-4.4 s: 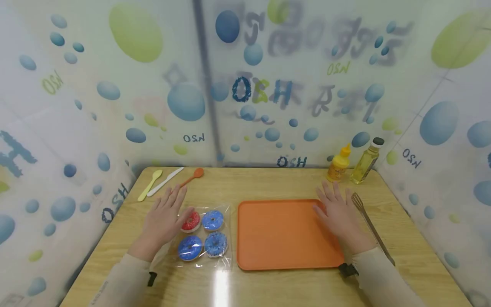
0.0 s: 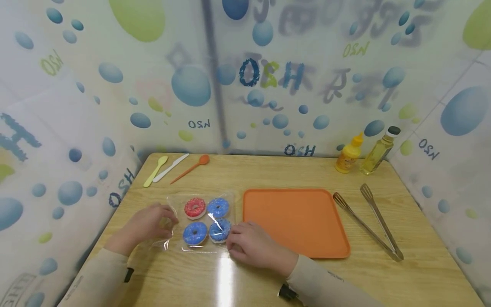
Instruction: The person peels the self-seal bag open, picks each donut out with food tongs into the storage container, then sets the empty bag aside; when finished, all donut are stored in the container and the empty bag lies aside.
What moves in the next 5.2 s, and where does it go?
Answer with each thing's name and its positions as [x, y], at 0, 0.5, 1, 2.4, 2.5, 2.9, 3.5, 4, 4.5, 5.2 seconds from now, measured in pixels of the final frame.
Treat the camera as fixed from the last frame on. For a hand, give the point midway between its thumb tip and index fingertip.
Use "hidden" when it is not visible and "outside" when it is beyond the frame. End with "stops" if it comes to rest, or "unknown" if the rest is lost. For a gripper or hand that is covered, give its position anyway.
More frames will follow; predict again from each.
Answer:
right hand: [225, 252] [229, 249] [236, 246] [222, 240] [222, 239] [221, 239] [225, 235] [222, 236] [224, 239] [235, 234]

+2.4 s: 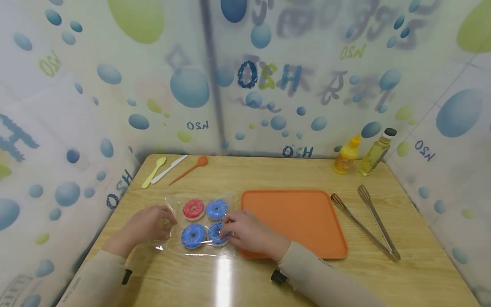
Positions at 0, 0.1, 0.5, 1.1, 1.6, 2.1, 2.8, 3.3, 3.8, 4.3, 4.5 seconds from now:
right hand: [220, 241] [220, 240] [219, 240] [223, 236] [221, 237] [222, 240] [234, 235] [242, 232] [231, 223] [224, 223] [225, 223]

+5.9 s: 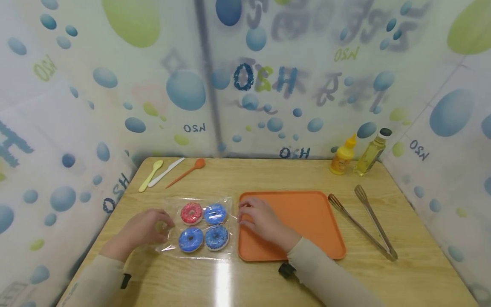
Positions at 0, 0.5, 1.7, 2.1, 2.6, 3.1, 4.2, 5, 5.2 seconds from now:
clear plastic self-seal bag: [198, 227] [197, 227] [198, 227] [199, 226] [202, 226] [204, 225] [208, 225] stops
left hand: [166, 235] [166, 235] [166, 235] [166, 235] [170, 235] [172, 234] [207, 219] [210, 213] [209, 211]
right hand: [236, 223] [238, 225] [231, 219] [237, 216] [246, 218] [240, 216] [238, 226] stops

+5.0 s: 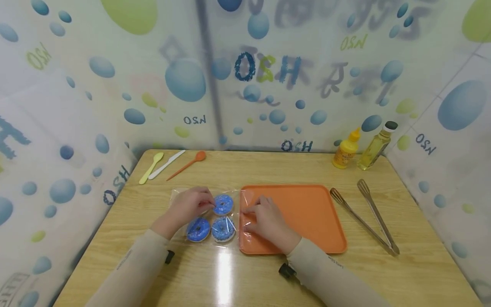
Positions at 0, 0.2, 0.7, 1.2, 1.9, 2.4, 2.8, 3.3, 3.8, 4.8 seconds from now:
metal food tongs: [371, 221] [371, 221] [371, 221] [371, 221] [371, 221] [375, 223] [376, 222] [376, 221] [356, 212] [285, 220]
right hand: [239, 221] [239, 220] [239, 219] [266, 213] [338, 209] [365, 216] [369, 218] [369, 219] [352, 215] [283, 223]

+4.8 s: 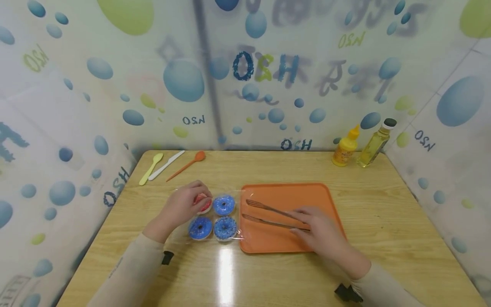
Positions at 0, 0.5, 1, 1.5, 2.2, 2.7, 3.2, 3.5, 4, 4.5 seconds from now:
metal food tongs: [285, 219] [284, 216] [280, 220] [267, 215] [262, 213] [268, 214] [297, 215] [317, 214] [341, 210] [349, 213]
light blue sprinkled donut: [224, 205] [224, 205] [224, 205] [224, 205] [223, 204] [230, 203] [258, 202] [279, 198] [303, 193] [311, 195]
right hand: [283, 222] [285, 219] [278, 223] [265, 215] [258, 213] [269, 216] [297, 218] [318, 217] [343, 215] [352, 218]

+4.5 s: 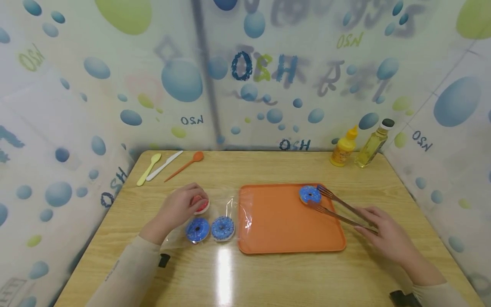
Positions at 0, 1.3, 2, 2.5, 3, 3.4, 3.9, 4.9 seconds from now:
metal food tongs: [348, 213] [294, 224] [276, 222] [270, 223] [264, 225] [260, 227] [265, 225] [285, 220]
blue donut with dark sprinkles: [223, 228] [223, 228] [223, 228] [223, 228] [218, 232] [216, 234] [221, 229] [241, 217]
right hand: [350, 218] [295, 228] [276, 224] [271, 225] [264, 225] [259, 227] [264, 225] [286, 222]

